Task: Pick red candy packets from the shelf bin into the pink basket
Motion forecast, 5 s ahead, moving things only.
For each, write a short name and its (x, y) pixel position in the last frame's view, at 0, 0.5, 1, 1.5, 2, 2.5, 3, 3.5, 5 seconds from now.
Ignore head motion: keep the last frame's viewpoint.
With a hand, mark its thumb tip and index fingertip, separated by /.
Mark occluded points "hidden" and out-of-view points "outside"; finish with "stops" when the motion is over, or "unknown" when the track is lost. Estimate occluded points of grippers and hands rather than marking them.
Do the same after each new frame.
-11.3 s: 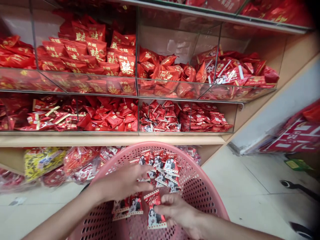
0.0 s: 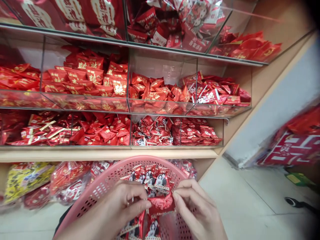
red candy packet with couple picture: (161, 204) (165, 216) (162, 218) (171, 207) (183, 206) outside (175, 239) (173, 224) (160, 232)
left hand: (147, 201)/(141, 215) (150, 217)/(147, 234) (136, 231)/(154, 221) (148, 190)/(153, 183) (176, 219)/(181, 195) outside/(177, 231) outside/(182, 228) (167, 223)/(164, 222) (91, 176)/(94, 172)
right hand: (176, 198)/(172, 204) (184, 205)/(181, 217) (189, 202)/(169, 199) (176, 213)/(175, 200) (184, 212)/(186, 196) (214, 222)/(216, 199) unknown

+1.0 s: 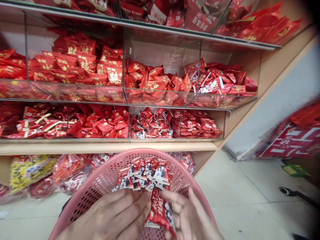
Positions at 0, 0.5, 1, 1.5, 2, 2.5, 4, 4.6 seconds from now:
red candy packet with couple picture: (159, 209) (169, 198) (182, 198) (175, 239) (173, 227) (171, 214) (158, 221) (158, 221)
red candy packet with couple picture: hidden hidden hidden hidden hidden hidden (147, 155) (139, 204)
left hand: (134, 221)/(152, 212) (146, 182)/(152, 176) (174, 209)/(179, 187) outside/(175, 219) (182, 228)/(180, 216) (165, 213)/(163, 211) (90, 168)/(93, 165) (90, 169)/(93, 166)
right hand: (187, 193)/(167, 190) (175, 204)/(174, 191) (182, 203)/(184, 187) (212, 212)/(215, 190) unknown

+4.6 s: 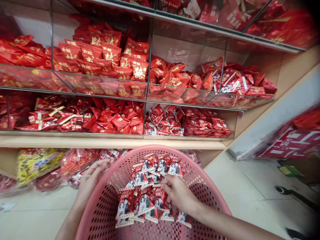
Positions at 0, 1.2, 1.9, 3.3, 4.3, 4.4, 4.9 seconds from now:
left hand: (110, 163)/(110, 160) (112, 163)/(111, 161) (110, 163)/(110, 162) (111, 163)/(110, 162) (154, 156)/(152, 162) stops
right hand: (164, 184)/(164, 191) (164, 203)/(155, 191) (158, 208)/(152, 191) (168, 116)/(168, 120) (160, 163)/(156, 152) (159, 163)/(156, 153) (160, 163)/(157, 156)

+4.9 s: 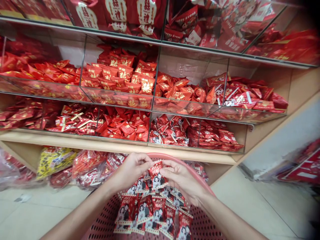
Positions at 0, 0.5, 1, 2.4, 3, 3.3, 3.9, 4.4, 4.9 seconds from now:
red candy packet with couple picture: (157, 176) (157, 170) (156, 175) (165, 189) (180, 230) (178, 222) stops
left hand: (155, 162)/(152, 169) (156, 158)/(150, 165) (155, 162)/(151, 168) (179, 178)/(177, 185) (154, 174)/(158, 167) (135, 170)/(140, 162) (105, 169)/(106, 163) (104, 174)/(102, 170) (106, 174)/(104, 170)
right hand: (160, 171)/(159, 164) (155, 186)/(155, 189) (157, 189)/(159, 197) (174, 200)/(172, 178) (178, 216)/(178, 221) (176, 209)/(181, 214) (186, 209)/(194, 217) (184, 136)/(181, 139) (175, 127)/(177, 127)

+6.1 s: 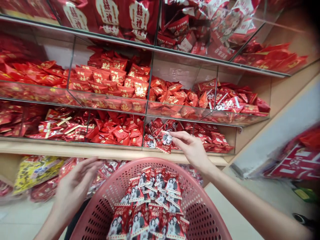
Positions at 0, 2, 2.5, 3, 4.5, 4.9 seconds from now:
red candy packet with couple picture: hidden hidden hidden hidden (154, 172) (161, 185)
left hand: (103, 169)/(102, 162) (187, 219)/(197, 219) (189, 218)/(194, 217) (111, 165)/(107, 175) (143, 171)/(147, 167) (153, 178)/(150, 185)

